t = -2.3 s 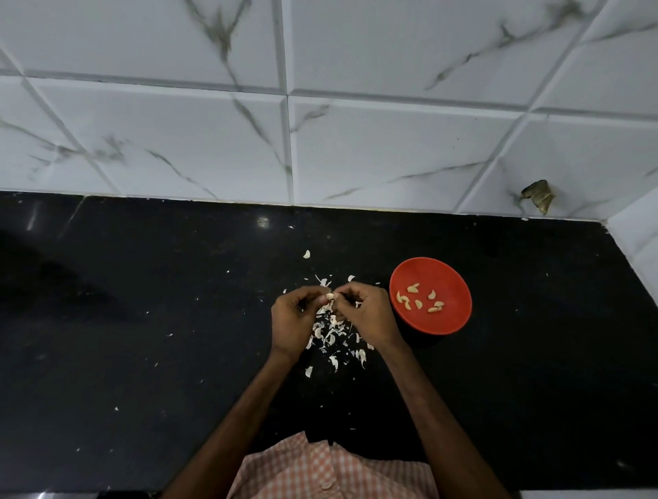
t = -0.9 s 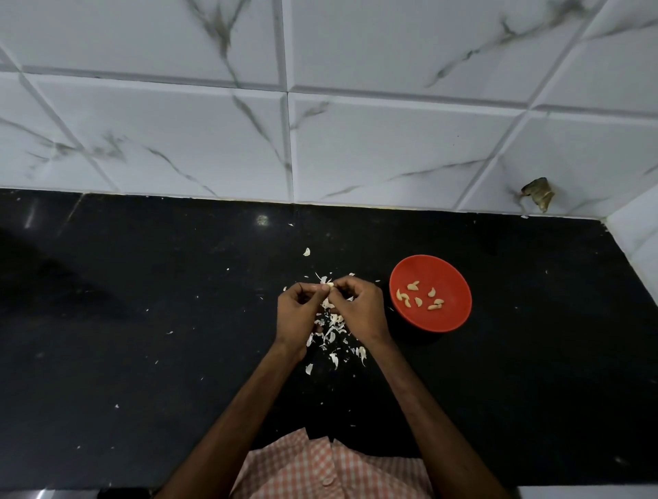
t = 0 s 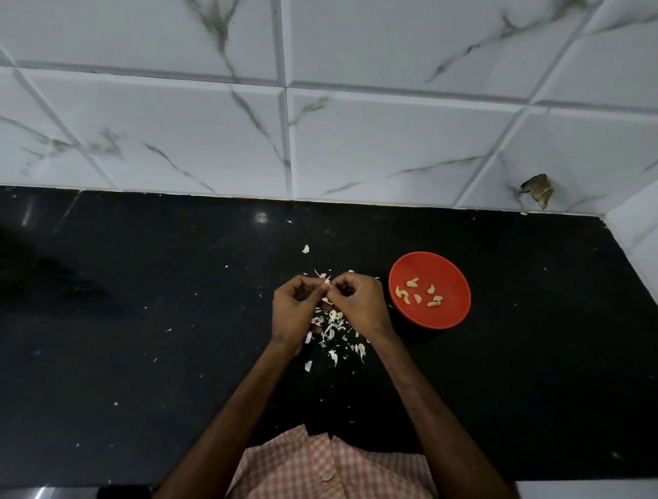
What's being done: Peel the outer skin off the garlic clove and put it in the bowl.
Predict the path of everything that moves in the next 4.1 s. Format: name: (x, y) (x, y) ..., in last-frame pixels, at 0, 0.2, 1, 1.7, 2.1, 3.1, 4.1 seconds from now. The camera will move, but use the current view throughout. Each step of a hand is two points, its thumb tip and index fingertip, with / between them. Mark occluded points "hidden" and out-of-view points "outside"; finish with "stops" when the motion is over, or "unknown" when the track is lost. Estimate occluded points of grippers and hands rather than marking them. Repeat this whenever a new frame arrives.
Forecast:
small garlic clove: (327, 283) (326, 285) (326, 285) (322, 282) (325, 284) (321, 287) (417, 284)
left hand: (325, 286)/(325, 286) (323, 286)/(325, 286) (322, 289)/(326, 284) (321, 287)/(323, 283) (327, 290)/(325, 285) (323, 292)/(321, 286) (419, 289)/(420, 282)
right hand: (329, 288)/(328, 290) (330, 288)/(327, 289) (327, 291)/(329, 292) (324, 283)/(328, 280) (326, 279)/(329, 282) (334, 303)/(328, 294) (461, 285)/(434, 277)

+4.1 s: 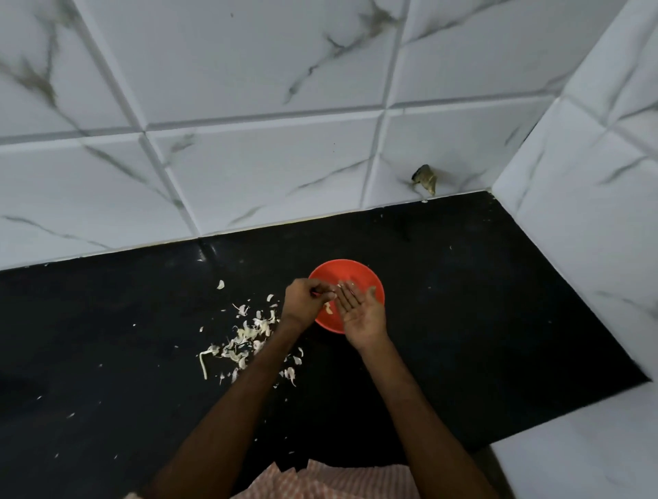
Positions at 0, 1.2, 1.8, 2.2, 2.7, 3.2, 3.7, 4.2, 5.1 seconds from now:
plump garlic clove: hidden (239, 348) (234, 319) (230, 297) (222, 282) (215, 272) (215, 257) (200, 253) (203, 259)
left hand: (332, 298)/(332, 291) (237, 345)/(234, 346) (233, 317)/(236, 334) (228, 301)/(230, 299) (219, 283)/(217, 288) (209, 274)/(215, 278) (212, 258)/(216, 256) (189, 251)/(197, 245) (195, 252)/(202, 254)
right hand: (369, 285)/(344, 283) (270, 341)/(268, 336) (235, 322)/(227, 316) (243, 296)/(235, 297) (227, 281)/(224, 283) (223, 271)/(215, 274) (211, 259)/(218, 260) (221, 252)/(215, 266) (211, 258)/(209, 267)

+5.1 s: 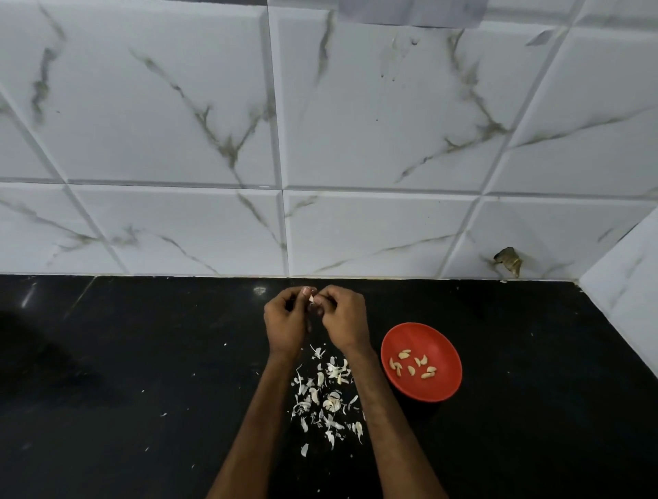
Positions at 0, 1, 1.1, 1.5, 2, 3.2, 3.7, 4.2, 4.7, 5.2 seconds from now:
plump garlic clove: (311, 298) (313, 307) (317, 305) (316, 295) (311, 296) (310, 283) (313, 284) (318, 285) stops
left hand: (306, 291)/(311, 294) (308, 298)/(315, 311) (311, 295)/(322, 306) (308, 289)/(316, 291) (307, 289)/(315, 294) (301, 289)/(303, 278) (305, 288)/(306, 279) (312, 290)/(313, 287) (316, 287)/(316, 283) (317, 287)/(314, 277)
right hand: (318, 299)/(315, 307) (323, 306)/(320, 313) (325, 301)/(317, 306) (325, 293)/(321, 289) (315, 295)/(315, 288) (336, 291)/(323, 290) (330, 275)/(324, 286) (324, 282)/(322, 282) stops

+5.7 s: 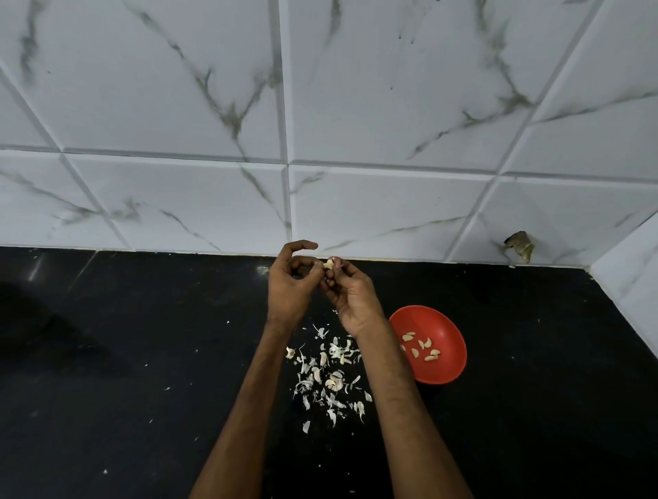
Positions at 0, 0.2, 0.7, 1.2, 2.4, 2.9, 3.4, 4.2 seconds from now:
left hand: (319, 266)/(315, 247) (320, 267)/(321, 255) (328, 261)/(327, 262) (322, 257)/(322, 255) (326, 262)/(329, 256) (323, 263)/(329, 259) (320, 259)/(321, 261) (318, 259)/(323, 262)
right hand: (329, 265)/(326, 262) (329, 267)/(326, 265) (333, 259)/(331, 257) (338, 262)/(337, 270) (338, 258)/(336, 262) stops

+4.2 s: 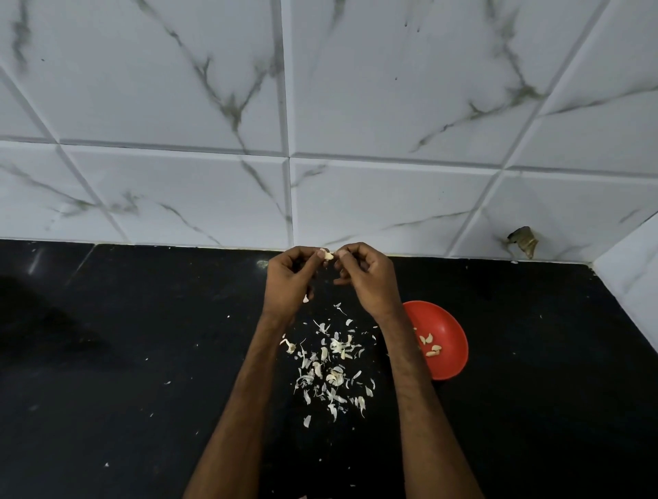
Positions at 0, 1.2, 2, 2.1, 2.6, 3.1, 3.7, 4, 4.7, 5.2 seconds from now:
left hand: (320, 254)/(325, 257) (320, 257)/(322, 257) (319, 261)/(324, 271) (316, 260)/(322, 271) (315, 261)/(320, 269) (314, 256)/(316, 258) (326, 261)/(327, 258) (326, 261)/(324, 266) (323, 250)/(325, 252) (327, 255)/(326, 257)
right hand: (341, 254)/(336, 257) (334, 257)/(331, 254) (335, 257)/(333, 257) (330, 259)/(330, 260) (328, 262)/(328, 262) (331, 260)/(328, 261) (337, 256)/(334, 259) (332, 256)/(333, 255) (350, 247)/(348, 247) (338, 251)/(341, 246)

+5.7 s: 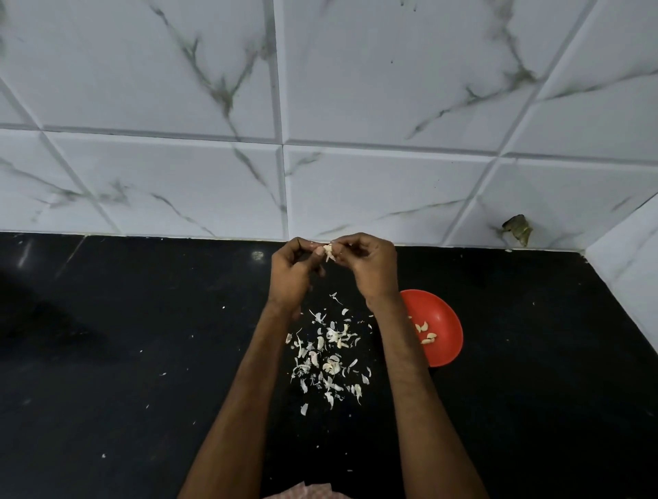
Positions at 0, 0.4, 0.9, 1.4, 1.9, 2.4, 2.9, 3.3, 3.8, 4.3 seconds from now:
plump garlic clove: (329, 249) (344, 241) (367, 260) (422, 328) (413, 322) (403, 316) stops
pale garlic clove: hidden hidden hidden hidden hidden (322, 351) (323, 335) (321, 325) (324, 321) (327, 315)
left hand: (320, 251)/(318, 255) (318, 256)/(319, 259) (321, 303)/(336, 293) (361, 318)/(356, 307) (329, 336)/(330, 334) (316, 355)/(316, 352) (324, 347)/(320, 336) (320, 334)/(322, 331) (320, 322)/(323, 322) (326, 318)/(322, 330)
right hand: (335, 247)/(335, 244) (349, 243)/(349, 237) (370, 272)/(371, 254) (445, 312)/(416, 312) (387, 318)/(384, 313) (333, 363)/(329, 354) (324, 334)/(327, 329) (324, 331)/(323, 326) (327, 325)/(327, 321) (332, 320)/(329, 318)

